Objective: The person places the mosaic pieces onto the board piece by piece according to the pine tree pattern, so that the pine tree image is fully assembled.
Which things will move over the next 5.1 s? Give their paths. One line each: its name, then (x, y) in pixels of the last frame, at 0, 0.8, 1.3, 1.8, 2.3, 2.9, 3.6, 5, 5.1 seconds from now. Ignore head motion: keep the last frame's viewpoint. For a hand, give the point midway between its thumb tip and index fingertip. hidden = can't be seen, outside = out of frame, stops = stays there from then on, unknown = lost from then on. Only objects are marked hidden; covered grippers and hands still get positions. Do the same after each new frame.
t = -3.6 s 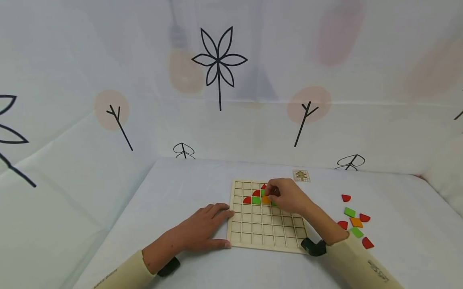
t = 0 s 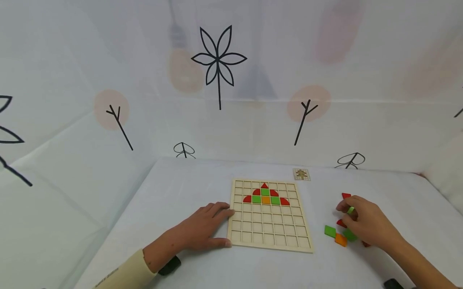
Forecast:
red quarter-circle mosaic piece: (341, 223) (343, 222) (342, 220) (341, 219) (334, 216) (314, 216) (295, 210) (275, 207) (275, 207)
right hand: (348, 216) (347, 224) (347, 224) (347, 223) (342, 221) (321, 219) (303, 212) (283, 207) (284, 207)

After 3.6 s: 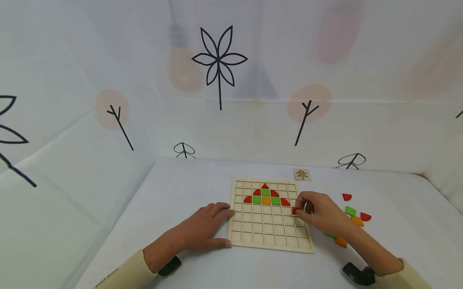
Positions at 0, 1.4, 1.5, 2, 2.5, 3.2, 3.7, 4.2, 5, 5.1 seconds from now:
red quarter-circle mosaic piece: (295, 211) (276, 208) stops
right hand: (304, 213) (284, 208) (284, 208) (285, 209) (286, 210) (298, 217) (316, 224) (333, 231) (357, 243) (359, 244)

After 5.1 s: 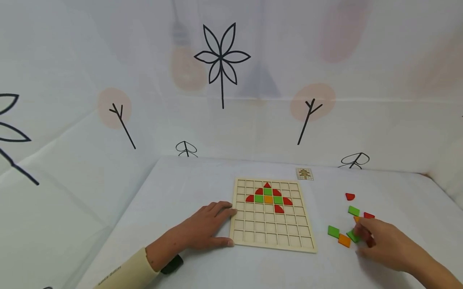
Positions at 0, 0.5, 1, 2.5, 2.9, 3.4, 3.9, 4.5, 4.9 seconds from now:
red quarter-circle mosaic piece: (370, 241) (370, 241) (375, 240) (372, 241) (353, 232) (328, 223) (305, 217) (282, 206) (268, 205)
right hand: (362, 244) (368, 243) (378, 246) (378, 246) (360, 234) (335, 228) (311, 220) (288, 207) (278, 204)

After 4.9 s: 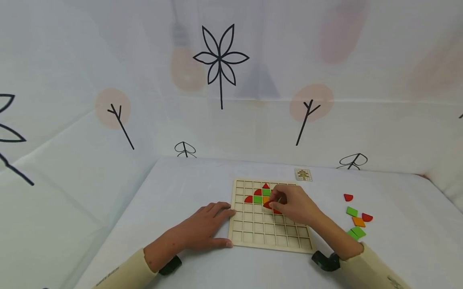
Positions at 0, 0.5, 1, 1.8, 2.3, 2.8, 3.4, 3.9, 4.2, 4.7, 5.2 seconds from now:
red quarter-circle mosaic piece: (267, 206) (260, 205) stops
green square mosaic piece: (332, 232) (332, 232) (332, 232) (332, 232) (332, 232) (332, 232) (332, 232) (333, 231) (335, 230) (326, 225) (310, 220)
right hand: (277, 205) (269, 204) (266, 206) (272, 206) (292, 212) (318, 219) (336, 230) (338, 233) (339, 234) (335, 227) (317, 221)

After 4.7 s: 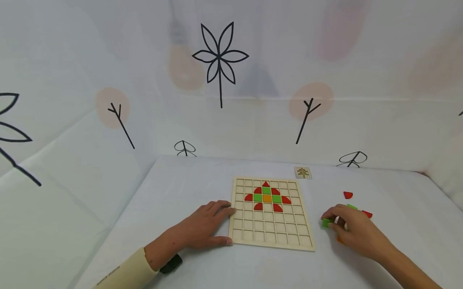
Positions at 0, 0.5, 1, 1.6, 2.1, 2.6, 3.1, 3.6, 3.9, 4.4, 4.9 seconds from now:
green square mosaic piece: (326, 223) (310, 218) (293, 212) (275, 205) (269, 204) stops
right hand: (335, 225) (317, 219) (300, 212) (284, 206) (277, 203) (276, 203) (275, 205) (284, 204) (298, 209) (331, 214) (366, 213)

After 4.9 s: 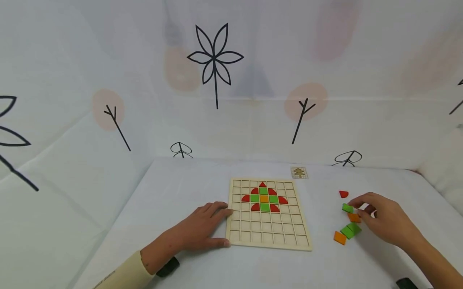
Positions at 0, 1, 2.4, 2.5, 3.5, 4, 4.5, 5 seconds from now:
red quarter-circle mosaic piece: hidden (362, 216) (360, 218) (361, 217) (347, 215) (325, 216) (303, 216) (288, 216)
right hand: (362, 211) (369, 216) (370, 221) (371, 221) (352, 216) (330, 217) (308, 216) (294, 214)

